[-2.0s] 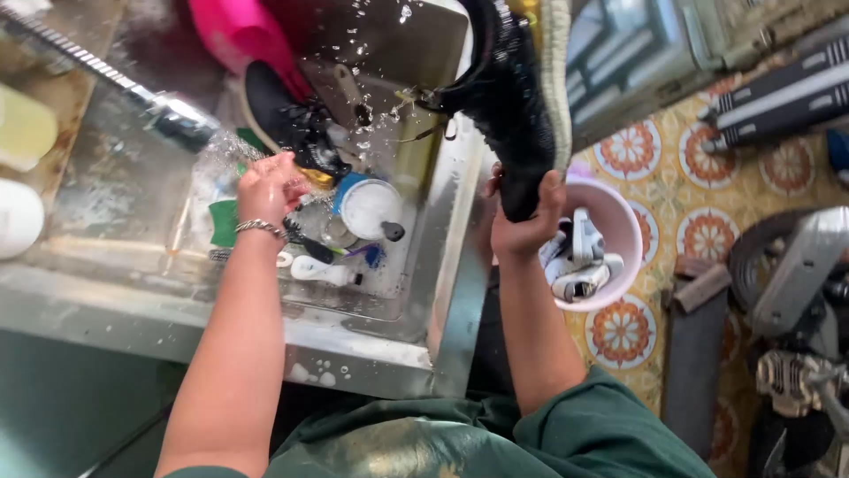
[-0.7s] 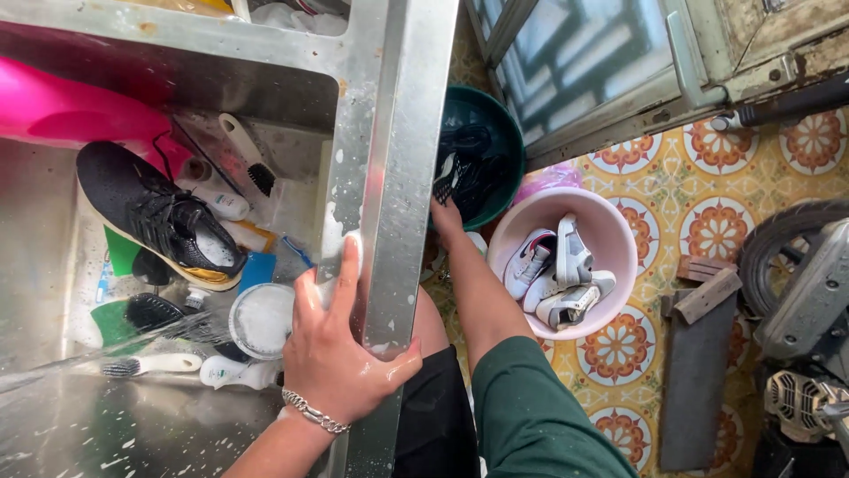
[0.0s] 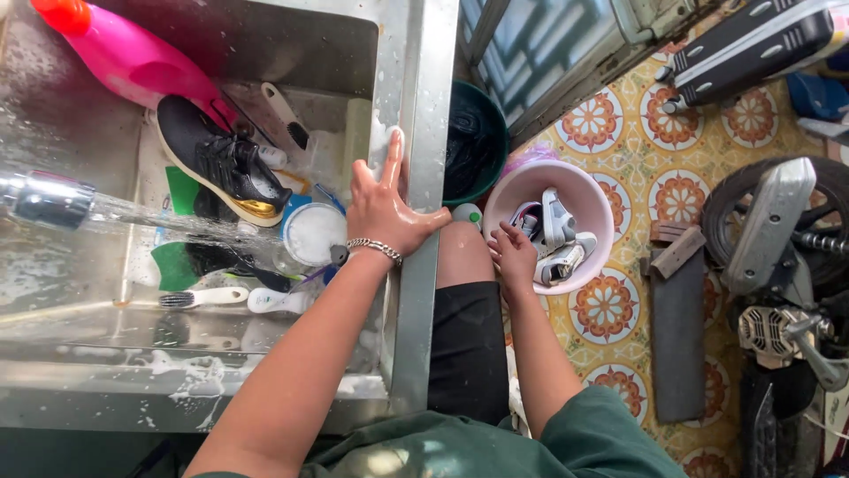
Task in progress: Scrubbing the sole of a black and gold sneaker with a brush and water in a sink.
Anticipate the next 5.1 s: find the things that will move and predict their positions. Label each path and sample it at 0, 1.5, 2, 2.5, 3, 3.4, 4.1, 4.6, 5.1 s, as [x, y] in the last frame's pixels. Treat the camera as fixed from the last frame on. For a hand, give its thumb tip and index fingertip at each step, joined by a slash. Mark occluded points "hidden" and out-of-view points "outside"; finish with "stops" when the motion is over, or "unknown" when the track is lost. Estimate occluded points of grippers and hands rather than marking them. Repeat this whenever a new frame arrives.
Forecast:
black and gold sneaker: [223, 162] [345, 158] [325, 155] [362, 202] [355, 193] [290, 187] [279, 190] [349, 252] [359, 242]
black oval scrubbing brush: [337, 254] [337, 254] [337, 254] [337, 254] [337, 254] [337, 254] [328, 230] [316, 200] [358, 198]
left hand: [446, 219]/[395, 132] [224, 247]/[225, 231] [184, 149]/[186, 130] unknown
right hand: [500, 230]/[502, 222] [332, 188]/[342, 186] [293, 170]/[301, 162] [341, 196]/[324, 214] [320, 185]/[292, 202] [246, 195]/[231, 224] [372, 250]/[383, 239] [369, 195]/[342, 233] [356, 226]/[375, 218]

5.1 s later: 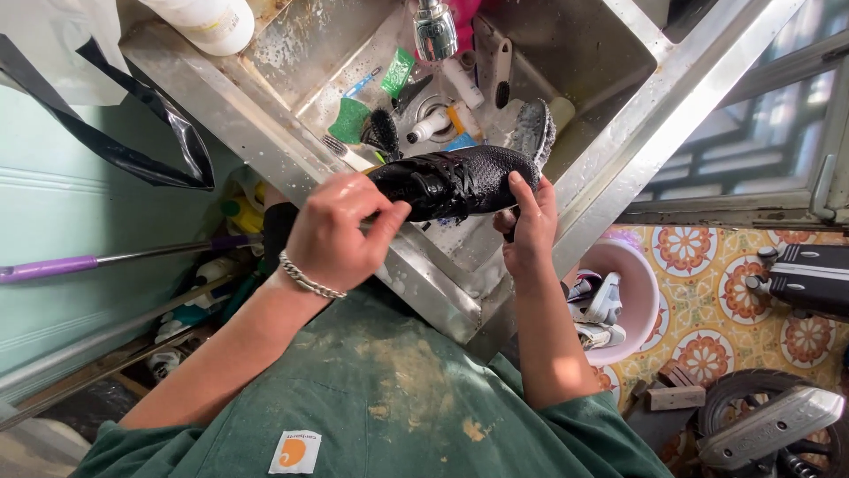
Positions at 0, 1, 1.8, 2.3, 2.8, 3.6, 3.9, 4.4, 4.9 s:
black and gold sneaker: [448, 185] [425, 201] [415, 180] [437, 197] [434, 213] [437, 216] [431, 215] [442, 214] [429, 217]
black oval scrubbing brush: [529, 149] [502, 129] [531, 153] [551, 168] [514, 191] [453, 220] [471, 199] [435, 241] [491, 190]
left hand: [405, 205]/[382, 211] [440, 203]/[428, 208] [395, 180]/[401, 178] [468, 251]/[461, 214] [471, 267]/[471, 242] [473, 274]/[471, 255] [473, 271]/[470, 253] [467, 279]/[464, 260] [469, 275]/[463, 254]
right hand: [513, 173]/[524, 171] [481, 182]/[501, 164] [497, 185]/[492, 181] [560, 207]/[564, 180] [515, 222]/[520, 219] [475, 245]/[478, 245] [485, 230]/[488, 229] [468, 246]/[469, 246] [495, 220]/[497, 221]

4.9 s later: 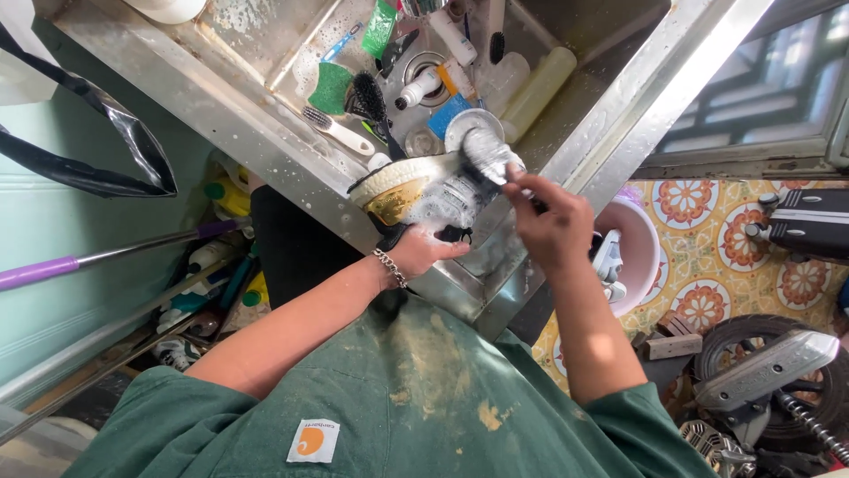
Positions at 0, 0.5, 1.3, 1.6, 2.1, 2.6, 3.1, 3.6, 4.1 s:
black and gold sneaker: [427, 191] [441, 185] [458, 165] [448, 178] [451, 176] [435, 198] [433, 208] [432, 208] [438, 198]
black oval scrubbing brush: [494, 162] [424, 210] [513, 159] [517, 166] [436, 212] [497, 138] [476, 171] [479, 164] [518, 152]
left hand: [472, 251]/[464, 228] [469, 250]/[462, 239] [354, 182]/[445, 153] [348, 187]/[444, 158] [358, 192]/[431, 168] [391, 202]/[429, 179] [413, 213]/[442, 193] [417, 221]/[445, 199] [394, 210]/[429, 191]
right hand: [499, 193]/[501, 194] [464, 216]/[467, 213] [513, 196]/[517, 202] [515, 204]/[523, 208] [467, 223]/[476, 224] [506, 170]/[514, 173] [497, 194]/[506, 197] [495, 192]/[498, 197] [519, 188]/[526, 189]

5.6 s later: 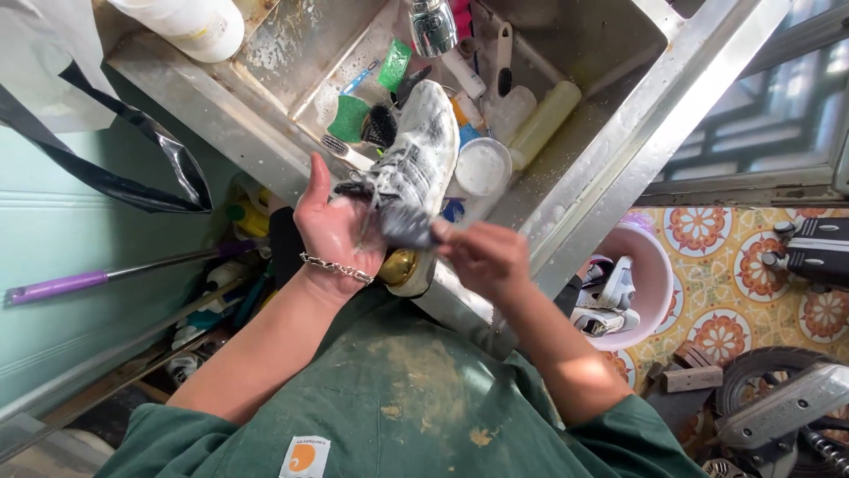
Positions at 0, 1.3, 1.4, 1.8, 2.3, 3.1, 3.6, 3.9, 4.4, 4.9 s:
black and gold sneaker: [414, 173] [432, 179] [431, 180] [433, 186] [439, 177] [431, 210] [424, 216] stops
black oval scrubbing brush: [413, 228] [407, 239] [445, 222] [485, 175] [435, 220] [511, 170] [487, 188] [482, 195] [478, 208] [488, 207]
left hand: [318, 143]/[400, 151] [341, 166]/[380, 146] [343, 170]/[380, 149] [348, 179]/[377, 152] [359, 193]/[382, 162] [400, 215]/[421, 202] [399, 230]/[422, 209] [396, 230]/[427, 210] [390, 234]/[418, 213] [373, 237]/[402, 215]
right hand: [441, 232]/[449, 233] [442, 242]/[449, 240] [467, 233]/[473, 232] [493, 204]/[500, 202] [465, 233]/[473, 233] [515, 203]/[525, 205] [504, 214]/[512, 215] [502, 220]/[510, 221] [504, 228]/[512, 230] [505, 233]/[515, 237]

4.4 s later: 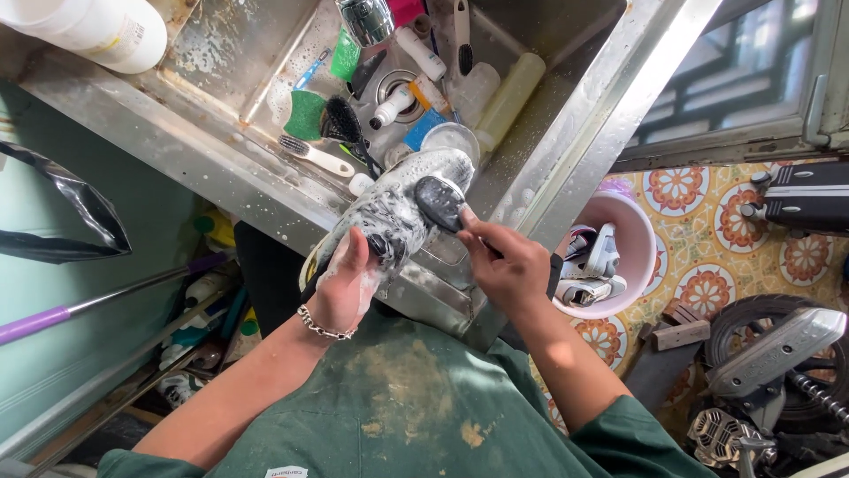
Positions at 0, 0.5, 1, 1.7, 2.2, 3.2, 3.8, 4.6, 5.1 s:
black and gold sneaker: [391, 215] [391, 217] [391, 211] [393, 205] [387, 208] [358, 196] [371, 172] [436, 237] [446, 239]
black oval scrubbing brush: [446, 207] [455, 205] [479, 192] [462, 199] [443, 208] [453, 156] [489, 175] [447, 191] [448, 185]
left hand: [357, 245]/[386, 218] [341, 248]/[370, 221] [341, 241]/[369, 207] [318, 233]/[360, 191] [301, 220]/[363, 192] [354, 225]/[323, 252] [371, 225]/[351, 199] [455, 246]/[443, 205] [461, 246]/[437, 225]
right hand: [475, 225]/[483, 226] [475, 230]/[486, 233] [481, 224]/[491, 225] [481, 220]/[490, 224] [474, 224]/[482, 225] [471, 163]/[474, 164] [503, 217]/[510, 174] [475, 209]/[483, 206] [486, 207]/[495, 208]

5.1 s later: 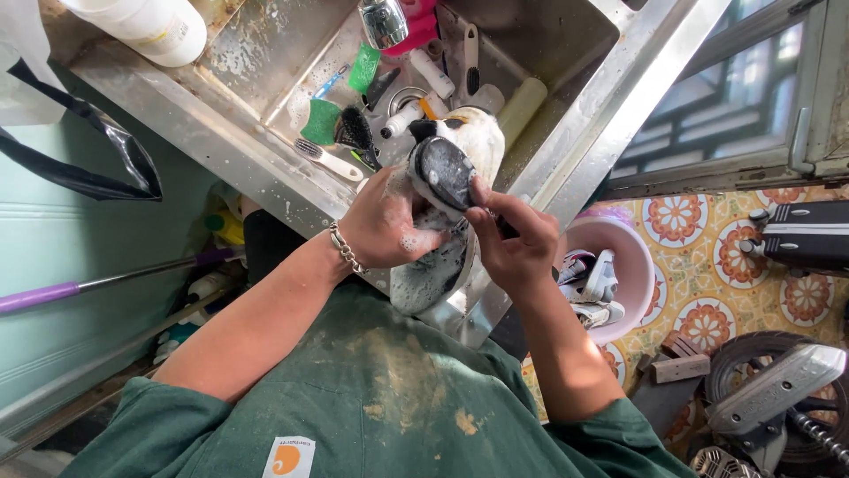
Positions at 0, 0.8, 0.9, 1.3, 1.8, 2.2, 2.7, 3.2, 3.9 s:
black and gold sneaker: [444, 219] [447, 231] [452, 214] [439, 136] [417, 191] [417, 198] [411, 191] [398, 196] [398, 198]
black oval scrubbing brush: [450, 178] [485, 171] [455, 207] [537, 180] [425, 240] [465, 211] [415, 267] [414, 240] [426, 235]
left hand: [458, 227]/[437, 206] [458, 235]/[445, 215] [463, 230]/[457, 201] [465, 233]/[449, 184] [441, 251]/[429, 228] [427, 254]/[417, 222] [418, 274]/[411, 237] [414, 271]/[398, 246] [417, 273]/[399, 256]
right hand: [484, 201]/[492, 202] [494, 204]/[500, 205] [488, 214]/[494, 210] [559, 211]/[559, 188] [452, 249]/[460, 240] [471, 231]/[480, 226] [447, 264]/[449, 256] [428, 255]/[436, 247] [443, 243]/[450, 235]

